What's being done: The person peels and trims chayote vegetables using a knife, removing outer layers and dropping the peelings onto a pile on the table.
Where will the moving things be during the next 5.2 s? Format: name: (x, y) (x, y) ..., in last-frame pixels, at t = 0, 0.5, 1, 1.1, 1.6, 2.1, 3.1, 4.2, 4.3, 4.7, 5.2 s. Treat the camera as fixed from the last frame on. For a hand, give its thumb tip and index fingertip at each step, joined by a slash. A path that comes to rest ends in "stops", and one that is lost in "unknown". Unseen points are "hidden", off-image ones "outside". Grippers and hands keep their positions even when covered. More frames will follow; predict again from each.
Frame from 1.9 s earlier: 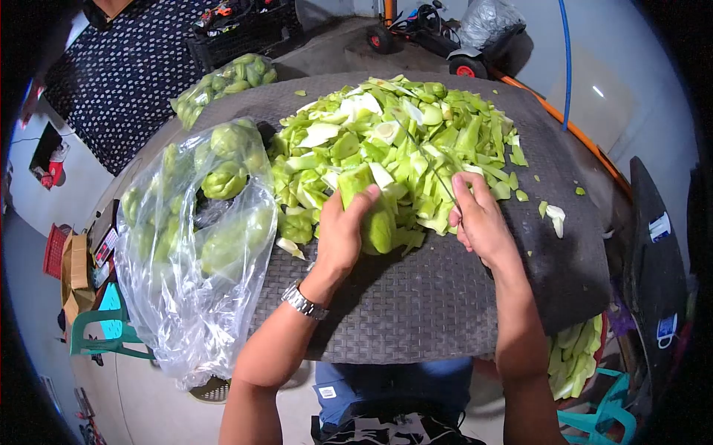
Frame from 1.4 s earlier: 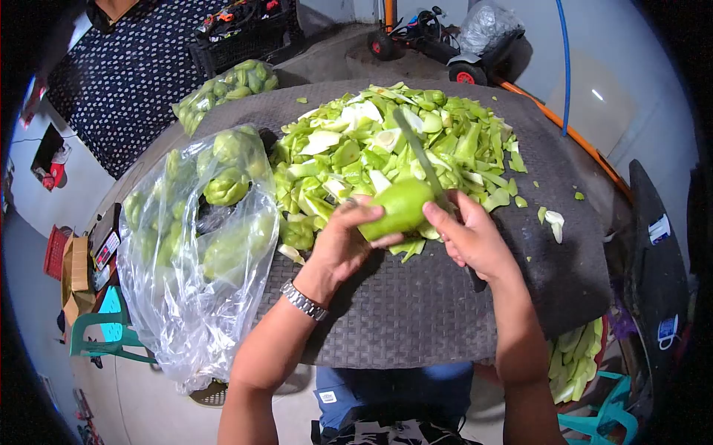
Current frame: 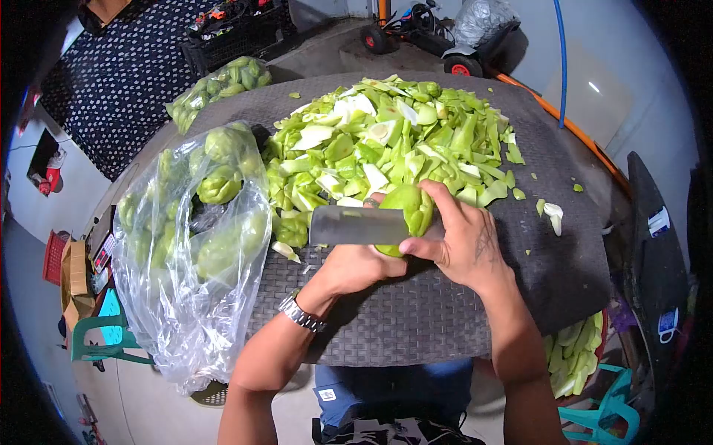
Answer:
kitchen knife with black handle: (396, 227) (400, 210) (396, 217) (409, 188) (428, 184) (421, 188) (386, 224) (407, 191) (404, 198) (386, 237) (391, 229)
large green chayote: (401, 220) (397, 222) (399, 226) (413, 249) (374, 210) (373, 213) (390, 233) (388, 224) (382, 227) (381, 212) (385, 220)
left hand: (403, 266)/(401, 207) (403, 257)/(392, 195) (411, 246)/(388, 203) (409, 261)/(413, 227) (373, 207)/(388, 194) (353, 198)/(380, 191) (363, 199)/(394, 223) (374, 196)/(402, 200) (367, 199)/(394, 199) (359, 198)/(391, 198) (367, 196)/(394, 191)
right hand: (398, 248)/(426, 185) (408, 229)/(424, 191) (410, 233)/(418, 196) (433, 205)/(422, 193) (447, 194)/(466, 179) (440, 189)/(472, 173) (390, 246)/(420, 201) (419, 206)/(425, 216) (409, 221)/(433, 194) (382, 261)/(421, 188) (432, 194)/(447, 183)

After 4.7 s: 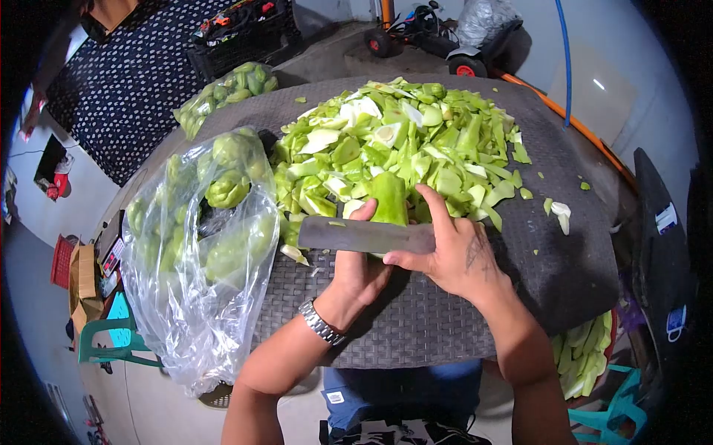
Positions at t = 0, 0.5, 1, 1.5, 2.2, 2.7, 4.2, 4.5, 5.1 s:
kitchen knife with black handle: (392, 238) (398, 230) (403, 222) (416, 186) (379, 252) (398, 223) (373, 256) (380, 248) (380, 243)
large green chayote: (388, 214) (391, 222) (391, 224) (384, 218) (382, 219) (395, 233) (368, 216) (369, 216) (371, 221)
left hand: (365, 200)/(397, 200) (373, 198)/(400, 193) (366, 205)/(393, 204) (359, 191)/(392, 193) (354, 198)/(396, 196) (363, 209)/(396, 211) (342, 189)/(382, 196) stops
right hand: (388, 262)/(426, 189) (438, 195)/(453, 184) (405, 244)/(445, 172) (431, 204)/(448, 192) (379, 276)/(417, 203) (400, 247)/(439, 184) (371, 282)/(411, 217) (377, 273)/(419, 213) (375, 262)/(416, 218)

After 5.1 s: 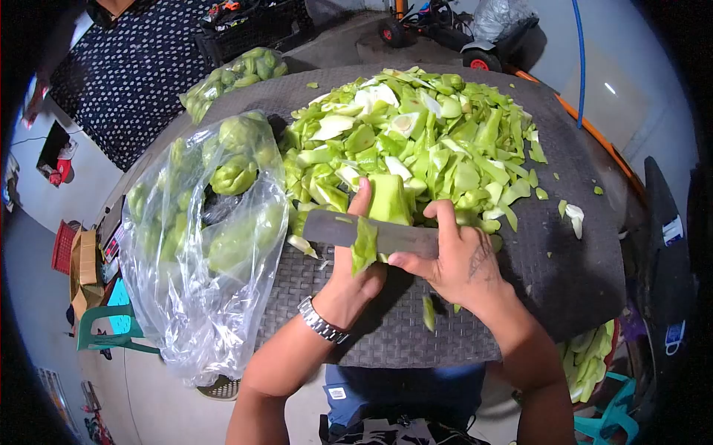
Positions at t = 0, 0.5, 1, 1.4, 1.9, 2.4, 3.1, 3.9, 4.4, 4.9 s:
kitchen knife with black handle: (397, 239) (424, 214) (435, 183) (389, 253) (403, 225) (406, 226) (457, 174) (396, 246) (398, 239) (468, 158)
large green chayote: (388, 215) (398, 227) (389, 219) (387, 216) (385, 219) (393, 218) (400, 223) (398, 217) (397, 221) (391, 215)
left hand: (359, 185)/(395, 188) (368, 187)/(404, 194) (372, 184)/(399, 189) (365, 185)/(409, 187) (364, 191)/(399, 194) (371, 187)/(408, 190) (377, 185)/(418, 195) (374, 186)/(409, 191) (379, 186)/(415, 196) (373, 182)/(400, 191)
right hand: (391, 259)/(435, 214) (423, 237)/(469, 192) (453, 200)/(468, 216) (386, 283)/(424, 213) (404, 249)/(444, 203) (408, 249)/(448, 202) (464, 194)/(493, 184) (395, 268)/(437, 227) (399, 261)/(438, 230) (477, 177)/(487, 223)

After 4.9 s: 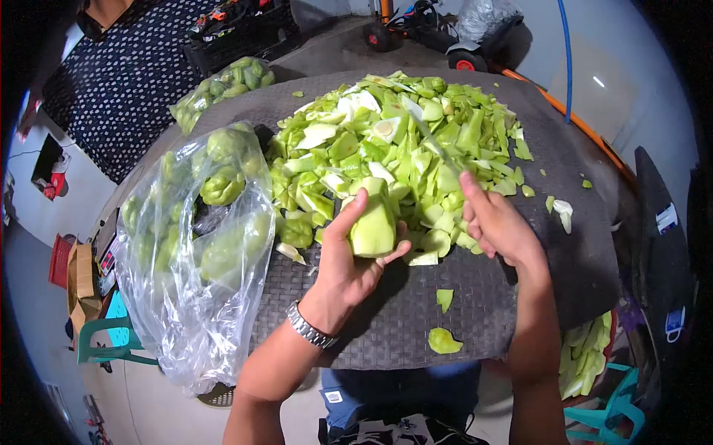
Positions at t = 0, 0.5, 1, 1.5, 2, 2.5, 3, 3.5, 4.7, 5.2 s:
kitchen knife with black handle: (448, 160) (369, 253) (378, 245) (400, 198) (442, 160) (365, 261) (368, 259) (369, 252) (369, 258) (381, 240)
large green chayote: (373, 219) (372, 219) (377, 221) (381, 232) (384, 233) (366, 220) stops
left hand: (354, 188)/(381, 196) (352, 193)/(386, 195) (350, 188)/(390, 194) (354, 193)/(392, 198) (358, 192)/(406, 206) (350, 196)/(381, 204) (351, 197)/(383, 198) (348, 194)/(386, 192) (347, 198)/(385, 202) (346, 198)/(380, 199)
right hand: (457, 179)/(471, 223) (370, 277)/(411, 240) (382, 268)/(418, 235) (412, 222)/(446, 222) (454, 184)/(483, 198) (369, 285)/(410, 245) (372, 280)/(413, 239) (376, 275)/(418, 242) (373, 284)/(413, 242) (385, 258)/(430, 234)

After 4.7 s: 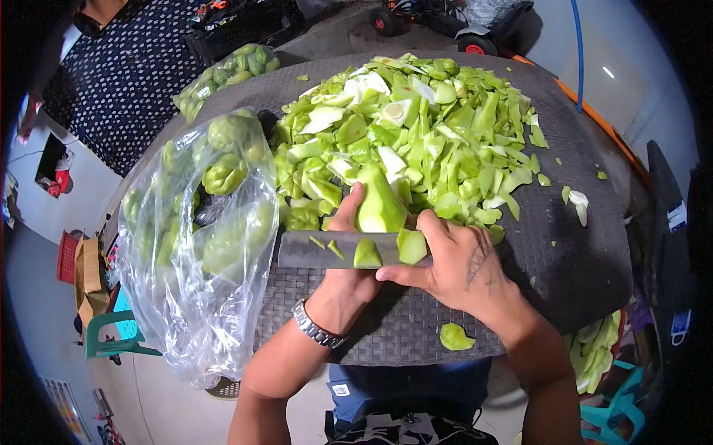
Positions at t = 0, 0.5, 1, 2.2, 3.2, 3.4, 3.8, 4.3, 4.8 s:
kitchen knife with black handle: (379, 250) (392, 231) (388, 242) (388, 246) (455, 143) (405, 193) (385, 249) (384, 246) (405, 218)
large green chayote: (380, 207) (379, 207) (385, 207) (396, 213) (398, 221) (386, 214) (395, 202) (389, 198) (380, 191)
left hand: (356, 185)/(396, 189) (354, 186)/(391, 187) (355, 181)/(396, 184) (368, 195)/(402, 193) (374, 184)/(413, 190) (361, 181)/(395, 183) (371, 187)/(402, 180) (370, 178)/(391, 163) (351, 175)/(375, 162)
right hand: (383, 279)/(426, 233) (397, 251)/(444, 225) (396, 262)/(439, 224) (400, 260)/(445, 221) (470, 174)/(499, 186) (419, 218)/(455, 213) (393, 277)/(433, 225) (388, 271)/(438, 226) (416, 234)/(459, 205)

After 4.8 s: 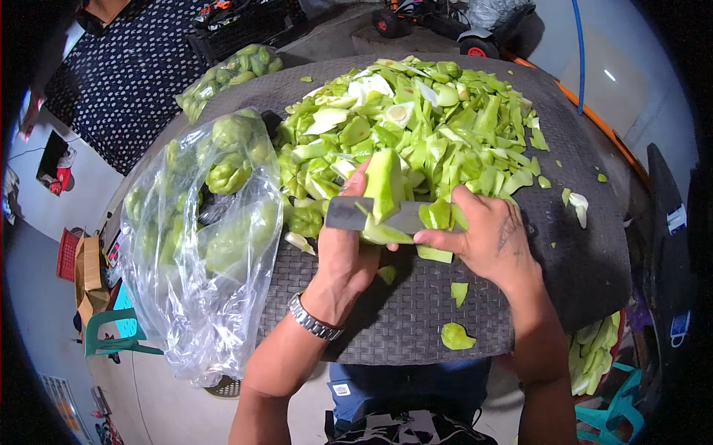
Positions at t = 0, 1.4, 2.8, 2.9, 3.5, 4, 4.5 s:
kitchen knife with black handle: (408, 218) (425, 190) (409, 215) (407, 216) (388, 192) (344, 155) (327, 140)
large green chayote: (383, 191) (440, 247) (404, 249) (404, 250) (381, 233) (347, 207) (331, 206)
rounded scrap of green peel: (456, 336) (456, 336) (456, 336) (456, 336) (456, 336) (424, 275) hidden
left hand: (356, 175)/(379, 163) (444, 285)/(453, 191) (413, 193)/(421, 202) (406, 193)/(418, 204) (367, 178)/(385, 180) (302, 162)/(320, 146) (285, 161)/(307, 143)
right hand: (418, 234)/(461, 206) (487, 187)/(481, 163) (445, 221)/(454, 172) (441, 223)/(454, 176) (464, 199)/(474, 174) (405, 294)/(391, 254) (400, 121)/(407, 116)

